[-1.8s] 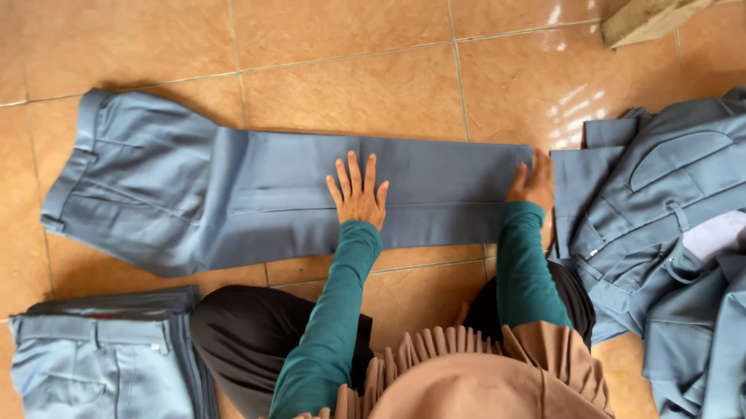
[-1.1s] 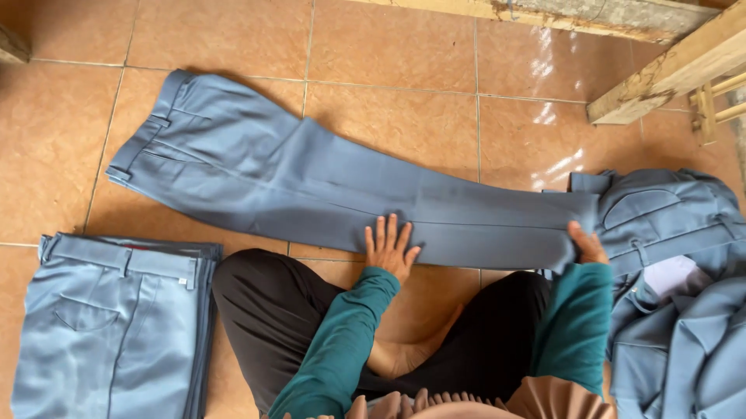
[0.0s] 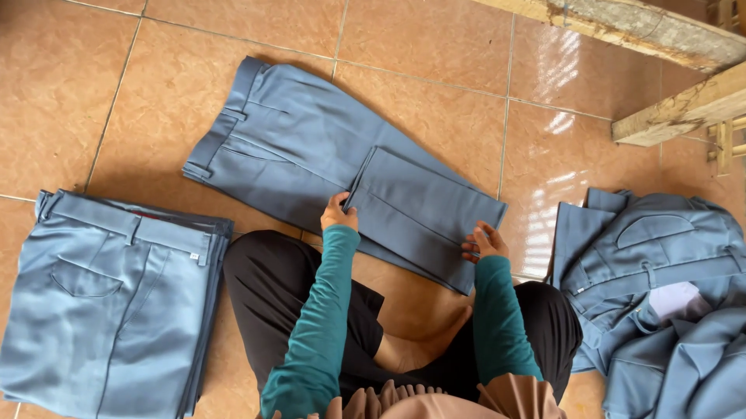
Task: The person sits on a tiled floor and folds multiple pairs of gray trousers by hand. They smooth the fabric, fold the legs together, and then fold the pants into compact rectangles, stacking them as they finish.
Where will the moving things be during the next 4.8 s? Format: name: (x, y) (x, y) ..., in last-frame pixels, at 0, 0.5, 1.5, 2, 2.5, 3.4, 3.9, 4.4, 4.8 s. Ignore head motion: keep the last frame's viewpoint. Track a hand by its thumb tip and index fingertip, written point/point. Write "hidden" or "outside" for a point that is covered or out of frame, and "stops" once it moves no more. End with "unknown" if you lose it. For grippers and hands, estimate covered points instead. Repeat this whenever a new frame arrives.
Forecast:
blue-gray trousers: (340, 177) (343, 170) (343, 170) (340, 175) (347, 173) (406, 209) (417, 210) (433, 214) (427, 213)
left hand: (351, 208)/(346, 194) (414, 205)/(418, 183) (432, 205)/(432, 181) (399, 205)/(390, 182) (396, 208)/(389, 185) (416, 286)/(425, 288) (449, 293)/(447, 298) (364, 227)/(356, 203) (418, 221)/(418, 200)
right hand: (477, 227)/(480, 223) (422, 210)/(431, 192) (458, 219)/(480, 205) (483, 246)/(497, 253) (486, 247)/(498, 248) (484, 188)/(499, 174) (442, 247)/(455, 223) (451, 245)/(465, 221) (428, 220)/(435, 200)

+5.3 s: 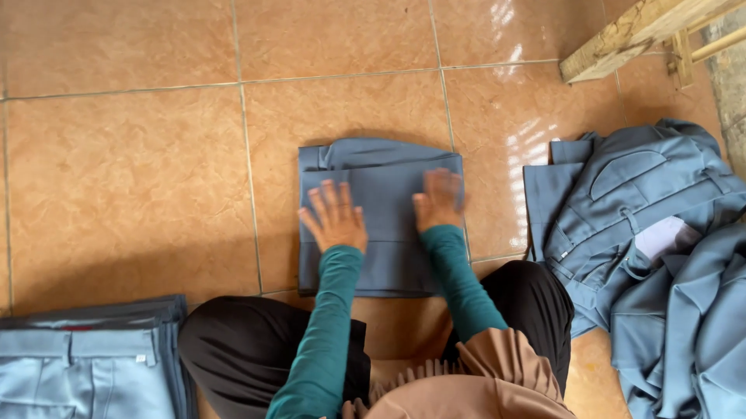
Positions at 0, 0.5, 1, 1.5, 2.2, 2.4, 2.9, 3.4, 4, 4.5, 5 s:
blue-gray trousers: (381, 216) (381, 216) (381, 216) (383, 226) (376, 246) (337, 269) (370, 226) (380, 238) stops
left hand: (354, 207)/(342, 183) (349, 185)/(338, 160) (359, 232)/(345, 210) (328, 256)/(296, 238) (327, 282)/(311, 264) (340, 283)/(288, 258) (397, 257)/(393, 242) (409, 282)/(408, 252) (373, 220)/(365, 195) (318, 212)/(306, 190) (330, 225)/(292, 226)
right hand: (418, 198)/(430, 175) (445, 169)/(462, 150) (419, 236)/(433, 213) (422, 253)/(444, 223) (421, 308)/(407, 265) (397, 300)/(387, 284) (410, 263)/(420, 250) (410, 261)/(420, 235) (412, 232)/(426, 209) (409, 220)/(422, 195) (423, 233)/(453, 214)

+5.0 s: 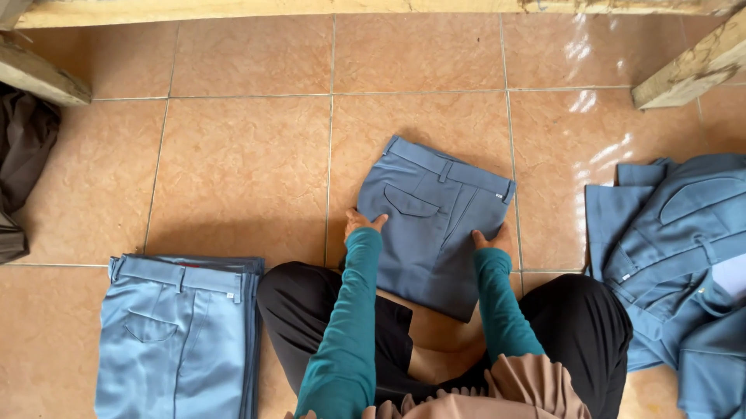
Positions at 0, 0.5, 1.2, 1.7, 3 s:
blue-gray trousers: (430, 226) (433, 225) (188, 297) (180, 349) (163, 367)
left hand: (387, 213)/(353, 211) (387, 209)/(374, 214) (142, 278)/(113, 276) (142, 351)/(118, 353) (212, 325)/(180, 323)
right hand: (472, 232)/(503, 219) (475, 221)/(494, 221) (231, 294)/(249, 267) (220, 357)/(249, 318) (216, 315)/(200, 292)

